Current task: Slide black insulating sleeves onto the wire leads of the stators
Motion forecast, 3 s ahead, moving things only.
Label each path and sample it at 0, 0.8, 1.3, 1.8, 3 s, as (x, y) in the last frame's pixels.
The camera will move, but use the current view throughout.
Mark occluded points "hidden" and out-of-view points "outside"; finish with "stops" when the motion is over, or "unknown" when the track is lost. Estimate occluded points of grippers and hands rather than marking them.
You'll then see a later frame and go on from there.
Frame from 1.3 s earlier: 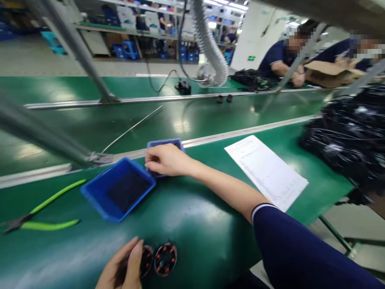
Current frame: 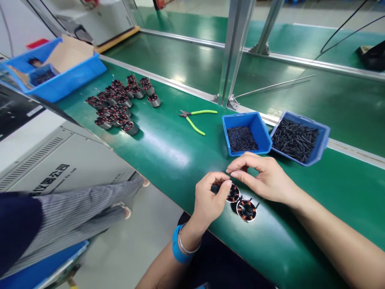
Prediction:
black insulating sleeve: (228, 174) (226, 177) (228, 176) (228, 183) hidden

